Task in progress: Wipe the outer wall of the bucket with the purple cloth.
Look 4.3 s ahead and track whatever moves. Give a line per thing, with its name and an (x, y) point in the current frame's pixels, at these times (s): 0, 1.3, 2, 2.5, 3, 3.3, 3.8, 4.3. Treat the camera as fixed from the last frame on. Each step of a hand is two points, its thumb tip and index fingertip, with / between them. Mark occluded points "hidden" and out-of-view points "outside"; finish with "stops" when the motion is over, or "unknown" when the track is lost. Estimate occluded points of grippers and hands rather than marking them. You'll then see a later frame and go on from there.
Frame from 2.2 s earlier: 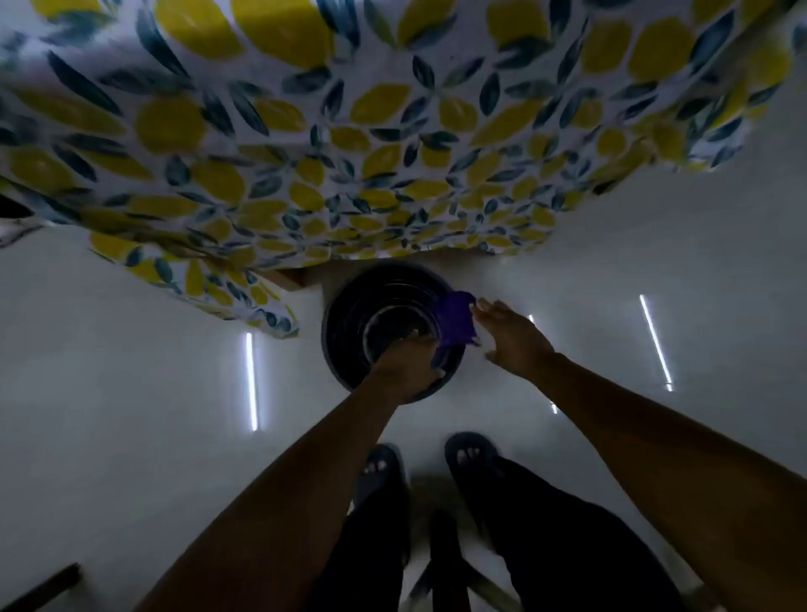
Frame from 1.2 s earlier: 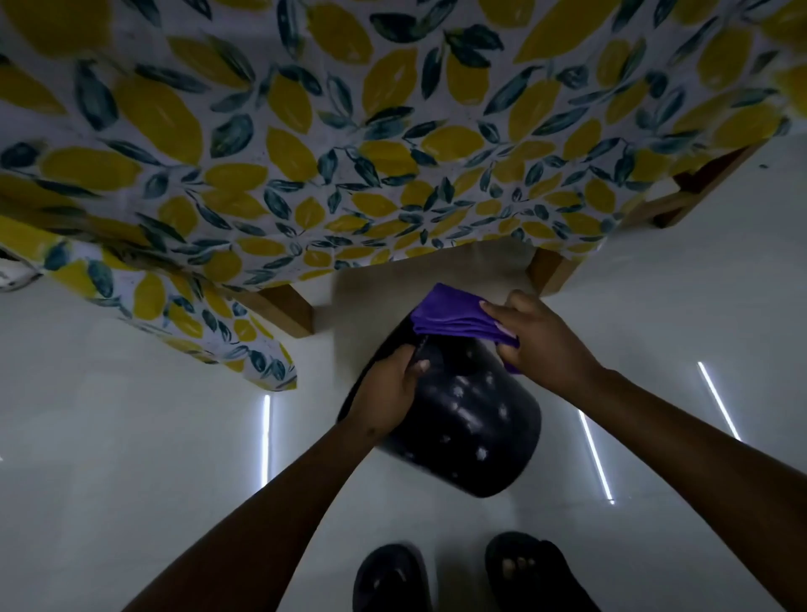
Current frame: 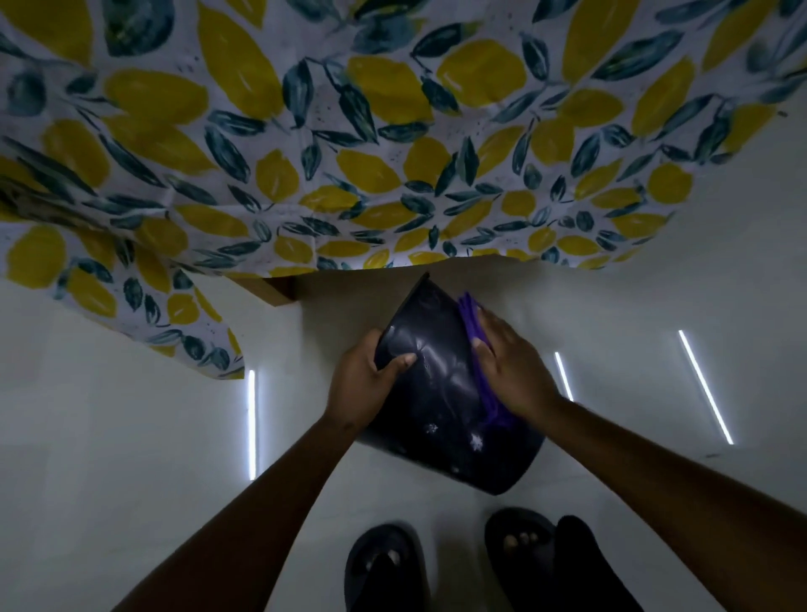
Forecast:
black plastic bucket: (444, 391) (453, 400) (438, 399) (438, 401) (441, 399) (439, 392) (427, 402) (426, 403)
purple cloth: (482, 360) (473, 369) (491, 397) (461, 392) (454, 387) (476, 369) (459, 386) (463, 405)
left hand: (412, 354)/(399, 342) (420, 362)/(407, 348) (411, 398)/(390, 345) (403, 402)/(382, 350) (410, 396)/(395, 345) (392, 401)/(385, 347) (401, 395)/(383, 343) (387, 405)/(370, 357)
right hand: (479, 339)/(484, 305) (465, 362)/(464, 325) (490, 371)/(491, 334) (445, 373)/(451, 332) (439, 385)/(439, 337) (467, 357)/(472, 315) (456, 366)/(463, 326) (444, 402)/(444, 357)

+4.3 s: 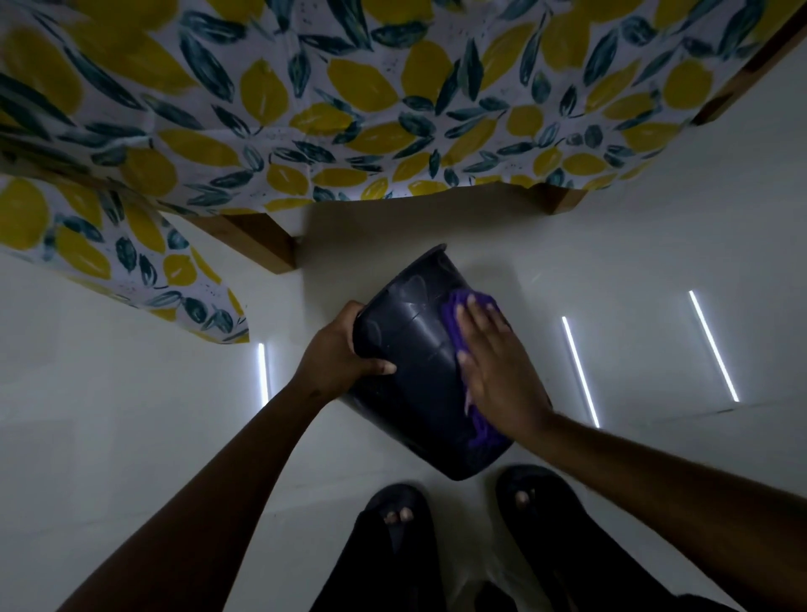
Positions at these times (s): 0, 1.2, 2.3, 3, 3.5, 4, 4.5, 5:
black plastic bucket: (436, 363) (433, 326) (417, 339) (421, 343) (445, 342) (426, 336) (421, 345) (418, 343)
purple cloth: (474, 363) (438, 305) (439, 305) (448, 359) (467, 333) (472, 334) (457, 343) (462, 361)
left hand: (396, 366)/(377, 318) (392, 337)/(372, 283) (393, 339)/(362, 279) (382, 351)/(355, 295) (403, 346)/(377, 304) (394, 340)/(370, 292) (373, 359)/(351, 315) (370, 366)/(346, 325)
right hand: (455, 361)/(453, 316) (433, 292)/(433, 252) (436, 278)/(441, 246) (418, 358)/(404, 315) (448, 327)/(450, 279) (462, 320)/(470, 278) (440, 330)/(442, 288) (431, 355)/(422, 312)

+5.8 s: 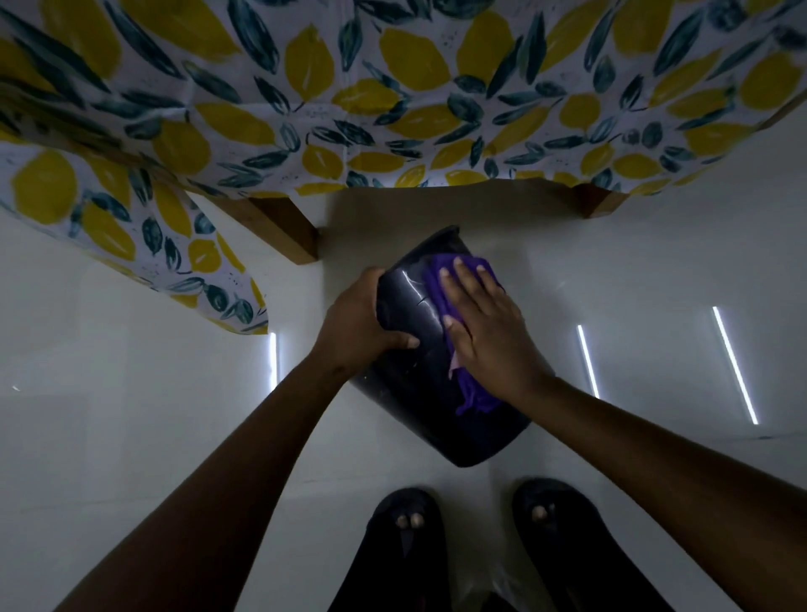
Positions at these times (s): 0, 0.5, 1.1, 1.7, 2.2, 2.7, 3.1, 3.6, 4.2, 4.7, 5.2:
black plastic bucket: (444, 350) (437, 358) (464, 319) (456, 328) (447, 338) (454, 327) (465, 334) (463, 335) (460, 337) (443, 355) (461, 339)
purple cloth: (465, 328) (466, 323) (493, 316) (502, 326) (494, 327) (498, 315) (491, 329) (507, 335) (459, 327) (491, 346) (463, 312)
left hand: (421, 340)/(394, 277) (393, 363)/(372, 311) (410, 329)/(392, 288) (418, 349)/(396, 281) (395, 375)/(371, 315) (402, 378)/(372, 322) (434, 326)/(406, 272) (413, 348)/(384, 300) (406, 360)/(382, 311) (383, 391)/(358, 342) (419, 334)/(389, 302)
right hand: (457, 310)/(462, 267) (460, 291)/(464, 254) (479, 315)/(483, 263) (505, 294)/(510, 263) (485, 305)/(488, 271) (501, 283)/(502, 253) (461, 323)/(462, 276) (496, 308)/(494, 278) (429, 333)/(421, 285) (495, 316)/(494, 284) (464, 289)/(467, 254)

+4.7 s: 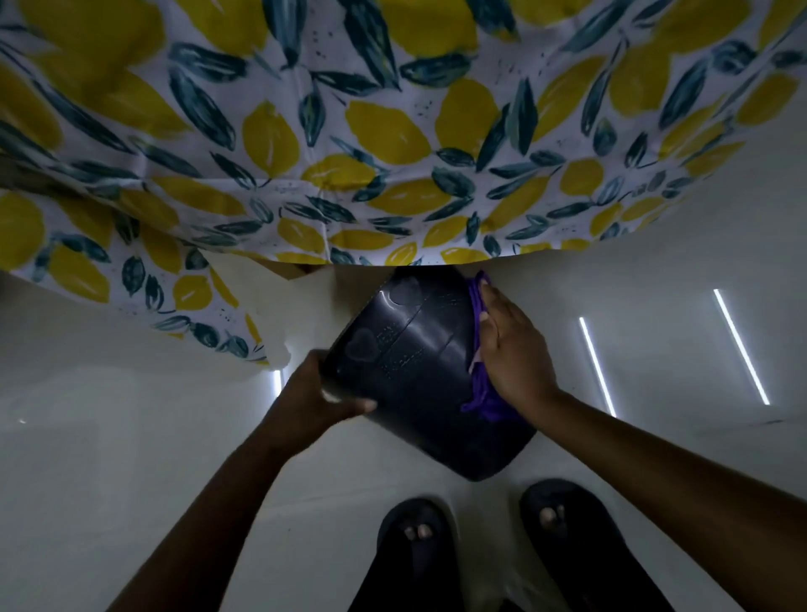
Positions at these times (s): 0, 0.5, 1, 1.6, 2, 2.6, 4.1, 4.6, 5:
black plastic bucket: (435, 363) (451, 347) (436, 358) (437, 342) (439, 336) (464, 317) (460, 326) (458, 332) (447, 342)
purple cloth: (484, 351) (453, 318) (445, 328) (450, 325) (445, 304) (467, 303) (501, 311) (488, 313) (482, 339)
left hand: (377, 405)/(348, 357) (409, 344)/(376, 314) (382, 380)/(358, 350) (379, 388)/(360, 344) (385, 372)/(365, 330) (421, 327)/(394, 288) (392, 287)/(393, 293) (398, 272)/(403, 299) (401, 265)/(398, 293)
right hand: (485, 320)/(482, 287) (452, 295)/(452, 260) (427, 313)/(421, 272) (422, 316)/(421, 272) (412, 289)/(421, 246) (430, 305)/(441, 256) (480, 302)/(478, 258) (469, 291)/(479, 251) (450, 348)/(447, 297)

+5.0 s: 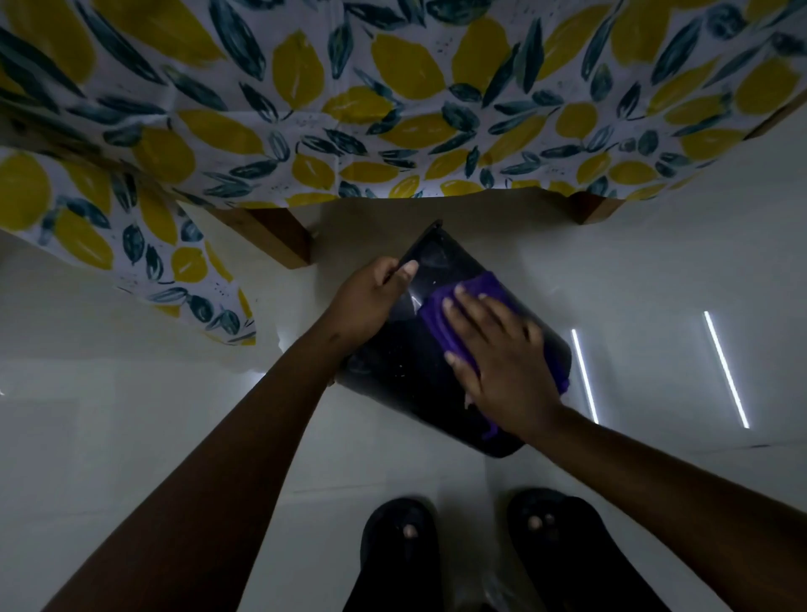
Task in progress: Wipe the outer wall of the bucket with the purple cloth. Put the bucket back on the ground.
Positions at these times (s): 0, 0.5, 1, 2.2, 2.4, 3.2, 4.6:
black plastic bucket: (451, 343) (452, 330) (460, 322) (456, 324) (454, 324) (445, 326) (455, 323)
purple cloth: (485, 343) (465, 331) (481, 311) (480, 317) (479, 317) (479, 318) (607, 264)
left hand: (411, 263)/(405, 291) (408, 259)/(415, 273) (392, 283)/(398, 298) (412, 252)/(406, 277) (410, 249)/(404, 277) (410, 240)/(408, 264) (466, 379)/(446, 377)
right hand: (453, 349)/(454, 298) (431, 371)/(408, 325) (447, 333)/(434, 288) (454, 330)/(435, 288) (445, 344)/(424, 304) (454, 315)/(442, 274) (612, 248)/(611, 240)

